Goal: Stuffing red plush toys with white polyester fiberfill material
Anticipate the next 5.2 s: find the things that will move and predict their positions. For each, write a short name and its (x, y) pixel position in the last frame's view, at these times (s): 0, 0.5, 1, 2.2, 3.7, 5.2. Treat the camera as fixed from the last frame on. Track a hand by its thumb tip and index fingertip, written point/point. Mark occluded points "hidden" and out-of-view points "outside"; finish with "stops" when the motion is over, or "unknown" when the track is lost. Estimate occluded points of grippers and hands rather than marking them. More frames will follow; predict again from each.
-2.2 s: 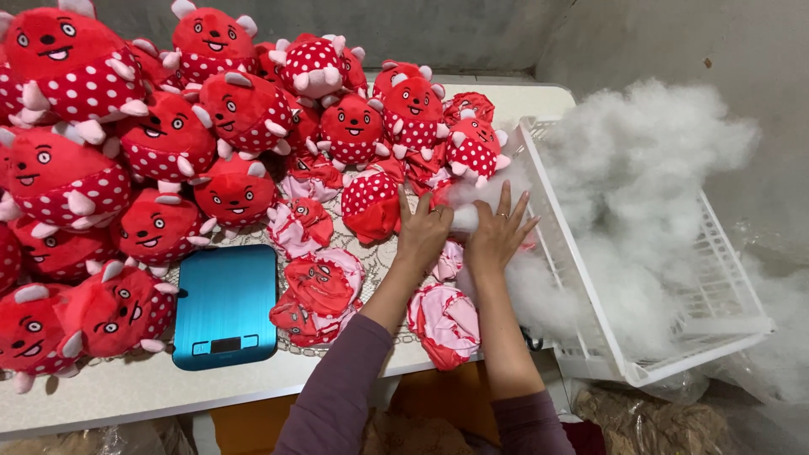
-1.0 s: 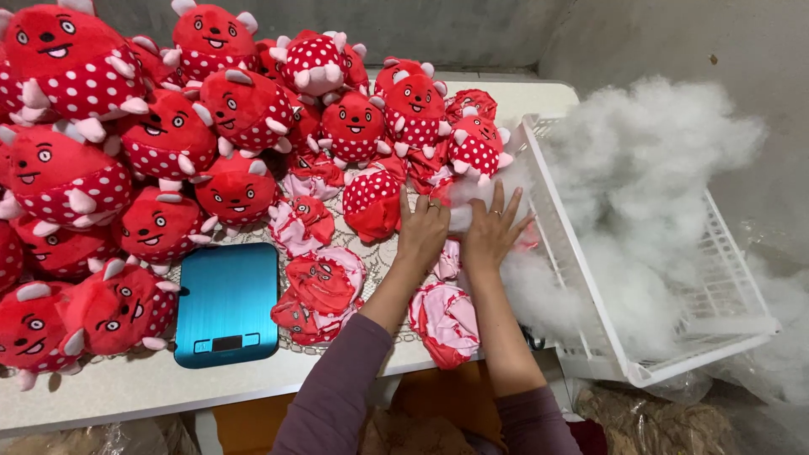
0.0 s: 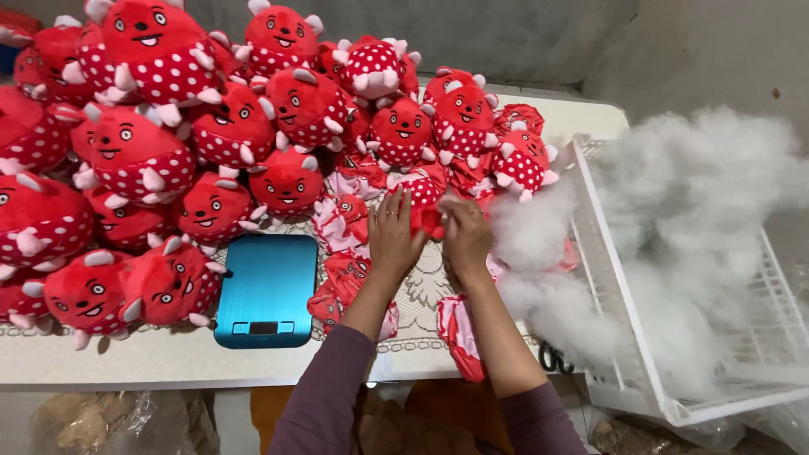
small white fiberfill tuft: (446, 203) (423, 219) (416, 225) hidden hidden hidden
left hand: (421, 228)/(409, 191) (417, 226)/(408, 199) (403, 228)/(398, 197) (418, 226)/(415, 204) (412, 236)/(409, 197) (403, 224)/(410, 199)
right hand: (449, 211)/(441, 205) (427, 226)/(420, 216) (415, 237)/(411, 228) (420, 209)/(413, 198) (420, 215)/(422, 172) (422, 216)/(406, 176)

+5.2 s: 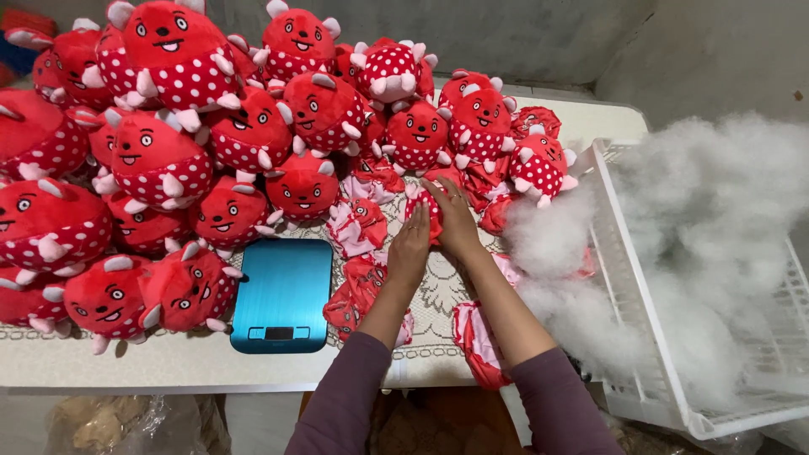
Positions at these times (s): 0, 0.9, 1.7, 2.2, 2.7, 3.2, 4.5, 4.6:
right hand: (439, 221)/(423, 180) (429, 234)/(433, 198) (446, 230)/(441, 215) (433, 234)/(430, 206) (439, 229)/(433, 222) (444, 227)/(430, 211) (435, 230)/(425, 205) (439, 234)/(428, 204)

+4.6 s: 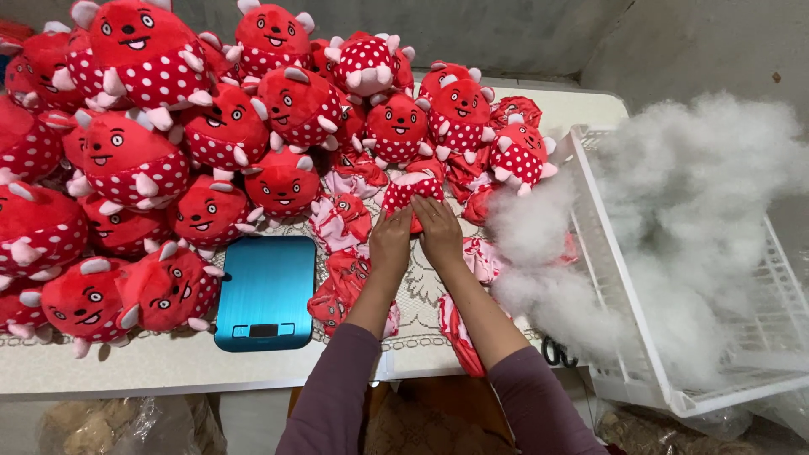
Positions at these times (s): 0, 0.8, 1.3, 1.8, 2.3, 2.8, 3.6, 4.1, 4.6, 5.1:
right hand: (424, 226)/(411, 197) (423, 221)/(413, 207) (423, 216)/(415, 204) (427, 226)/(434, 180) (418, 214)/(415, 192) (421, 221)/(418, 180) (423, 221)/(414, 187) (420, 213)/(413, 184) (419, 220)/(418, 182) (417, 214)/(410, 195)

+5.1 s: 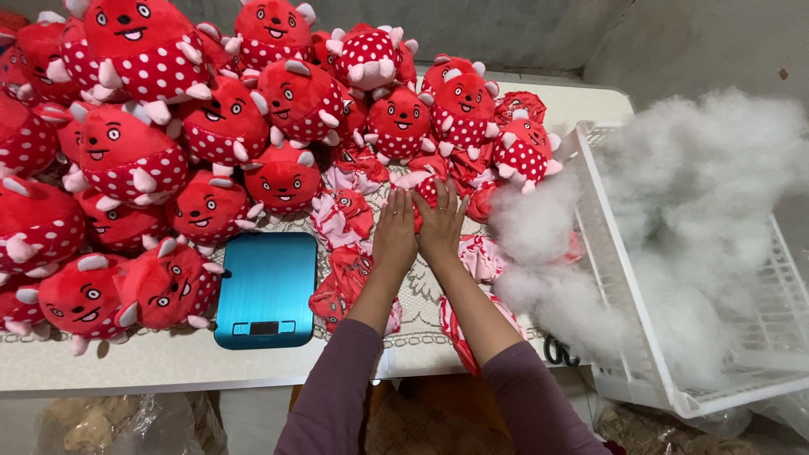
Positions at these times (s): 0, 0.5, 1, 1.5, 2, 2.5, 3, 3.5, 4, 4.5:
small white fiberfill tuft: hidden hidden hidden hidden (501, 225) (504, 222) (487, 216) (493, 219) (499, 222) (440, 209)
left hand: (409, 228)/(409, 193) (410, 216)/(419, 189) (420, 225)/(420, 194) (482, 237)/(480, 194) (494, 219)/(493, 216) (507, 233)/(515, 201) (485, 222)/(482, 212) (482, 213)/(488, 197) (466, 212)/(464, 209) (432, 217)/(433, 188)
right hand: (421, 213)/(413, 193) (430, 209)/(433, 190) (430, 215)/(424, 206) (524, 238)/(522, 198) (496, 237)/(510, 198) (505, 239)/(516, 197) (488, 226)/(494, 203) (488, 212)/(489, 201) (514, 216)/(511, 208) (435, 216)/(433, 192)

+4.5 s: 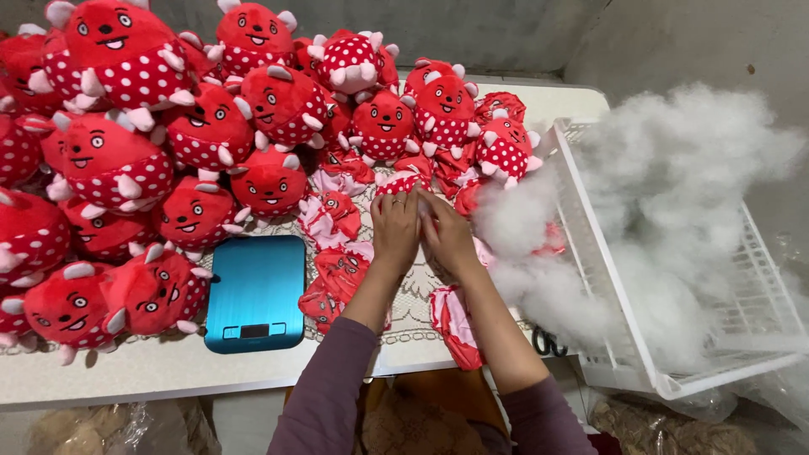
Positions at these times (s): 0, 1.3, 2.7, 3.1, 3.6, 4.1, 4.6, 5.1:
left hand: (418, 216)/(418, 187) (403, 220)/(403, 201) (395, 226)/(396, 191) (414, 227)/(407, 184) (479, 230)/(486, 208) (471, 224)/(479, 195) (469, 208)/(473, 202) (474, 211)/(480, 194)
right hand: (421, 214)/(418, 191) (405, 197)/(396, 184) (400, 189)/(392, 181) (464, 229)/(466, 191) (491, 207)/(491, 191) (481, 235)/(487, 200) (478, 228)/(487, 192) (483, 215)/(482, 191)

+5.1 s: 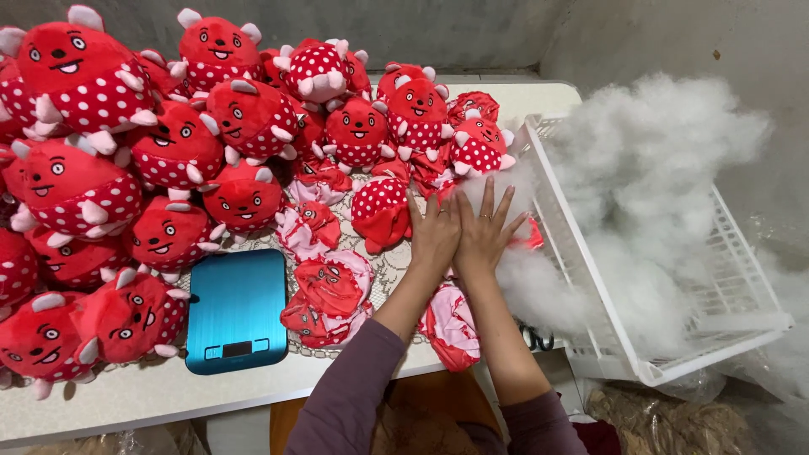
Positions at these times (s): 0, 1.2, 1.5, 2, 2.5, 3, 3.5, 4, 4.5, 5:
small white fiberfill tuft: hidden (420, 225) (403, 211) (389, 232) hidden hidden hidden hidden hidden hidden
left hand: (451, 212)/(456, 195) (409, 214)/(410, 200) (381, 230)/(371, 194) (371, 223)/(363, 198) (377, 223)/(371, 200) (375, 225)/(367, 201) (381, 227)/(376, 204) (373, 235)/(373, 200) (380, 237)/(383, 209) (373, 234)/(374, 204)
right hand: (461, 216)/(458, 192) (416, 233)/(405, 203) (413, 218)/(404, 207) (383, 230)/(381, 220) (389, 203)/(367, 177) (379, 234)/(379, 225) (376, 199)/(368, 191) (386, 212)/(370, 190) (383, 204)/(371, 181) (383, 215)/(374, 185)

